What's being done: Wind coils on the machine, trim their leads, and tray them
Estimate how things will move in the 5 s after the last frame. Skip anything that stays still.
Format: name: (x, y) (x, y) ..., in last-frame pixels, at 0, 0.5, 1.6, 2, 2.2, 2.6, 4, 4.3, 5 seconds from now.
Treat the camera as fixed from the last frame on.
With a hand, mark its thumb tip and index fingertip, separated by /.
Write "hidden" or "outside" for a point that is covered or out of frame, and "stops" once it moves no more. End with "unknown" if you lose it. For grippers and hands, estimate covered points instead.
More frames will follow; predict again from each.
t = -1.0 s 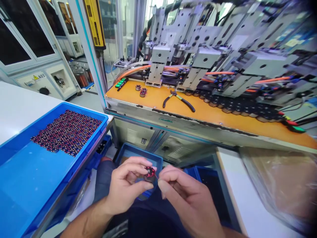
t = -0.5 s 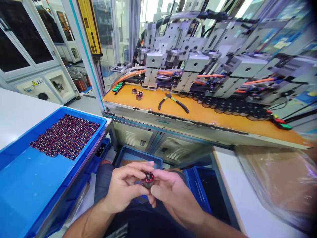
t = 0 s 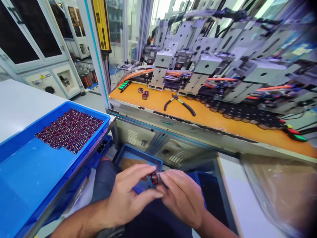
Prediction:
red-wound stator coil: (154, 178) (154, 179) (145, 175) (132, 165) (130, 165) (134, 165) (135, 166) (135, 170) (135, 173)
black and green wire cutters: (178, 102) (178, 102) (178, 102) (172, 100) (179, 114) (191, 161) (158, 195) (164, 190) hidden
left hand: (159, 194)/(157, 170) (155, 187)/(159, 173) (142, 183)/(150, 178) (131, 173)/(136, 169) (128, 172)/(134, 168) (132, 174)/(137, 170) (133, 176)/(139, 170) (133, 180)/(134, 178) (134, 181)/(127, 173)
right hand: (162, 181)/(158, 179) (167, 187)/(165, 189) (166, 127)/(167, 133) (162, 109)/(171, 101) (178, 124)/(178, 113) (186, 172)/(181, 151) (162, 217)/(146, 186) (167, 212)/(156, 180) unknown

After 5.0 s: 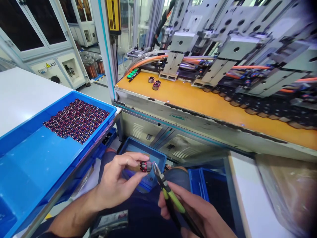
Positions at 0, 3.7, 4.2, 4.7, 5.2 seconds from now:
red-wound stator coil: (157, 83) (157, 83) (157, 83) (157, 83) (149, 80)

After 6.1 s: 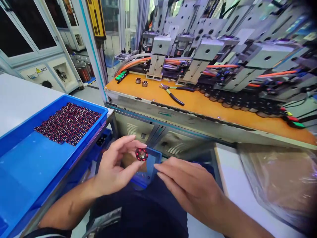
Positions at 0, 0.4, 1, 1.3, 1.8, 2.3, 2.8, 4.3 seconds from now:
red-wound stator coil: (142, 155) (140, 156) (148, 162) (149, 164) (149, 169) (152, 168) (152, 172) (149, 181)
left hand: (141, 163)/(136, 136) (139, 165)/(133, 138) (145, 174)/(142, 144) (151, 176)/(144, 143) (148, 179)/(146, 151) (152, 180)/(154, 164) (151, 183)/(154, 166) (146, 195)/(150, 176)
right hand: (163, 171)/(154, 171) (166, 174)/(154, 170) (180, 186)/(171, 168) (153, 167)/(157, 174) (159, 170)/(160, 178) (159, 165)/(163, 177) (162, 167)/(170, 179) (153, 175)/(157, 186)

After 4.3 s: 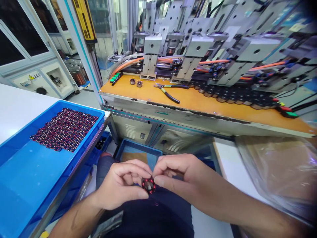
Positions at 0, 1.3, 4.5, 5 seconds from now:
red-wound stator coil: (149, 185) (144, 190) (132, 186) (127, 171)
left hand: (148, 200)/(150, 179) (143, 210)/(150, 185) (118, 194)/(136, 179) (119, 217)/(124, 182)
right hand: (154, 178)/(158, 189) (162, 194)/(155, 192) unknown

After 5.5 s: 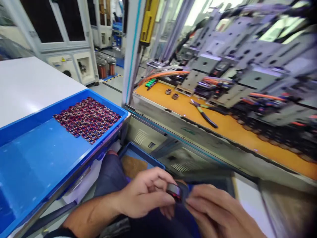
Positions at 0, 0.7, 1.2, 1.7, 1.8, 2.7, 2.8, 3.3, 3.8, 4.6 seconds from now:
black and green wire cutters: (204, 110) (204, 110) (204, 110) (204, 110) (204, 110) (204, 110) (204, 110) (204, 110) (204, 110) (210, 121)
red-wound stator coil: (174, 192) (189, 191) (188, 191) (185, 184) (187, 185) (196, 192) (198, 192) (190, 188) (189, 190) (165, 164)
left hand: (176, 203)/(175, 190) (192, 203)/(187, 189) (192, 204)/(176, 187) (186, 200)/(189, 185) (187, 201)/(189, 186) (198, 205)/(205, 189) (196, 205)/(205, 190) (192, 197)/(202, 191) (188, 200)/(203, 194) (164, 172)/(171, 169)

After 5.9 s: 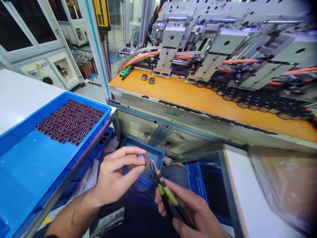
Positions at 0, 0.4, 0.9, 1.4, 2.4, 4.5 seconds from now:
red-wound stator coil: (142, 159) (142, 160) (141, 165) (142, 167) (141, 167) (64, 150)
left hand: (140, 169)/(147, 164) (141, 169)/(148, 165) (140, 175)/(138, 170) (139, 176)/(134, 165) (139, 177)/(136, 165) (68, 153)/(67, 146)
right hand: (173, 220)/(163, 181) (168, 220)/(158, 182) (175, 216)/(166, 178) (178, 229)/(162, 184) (170, 220)/(160, 182) unknown

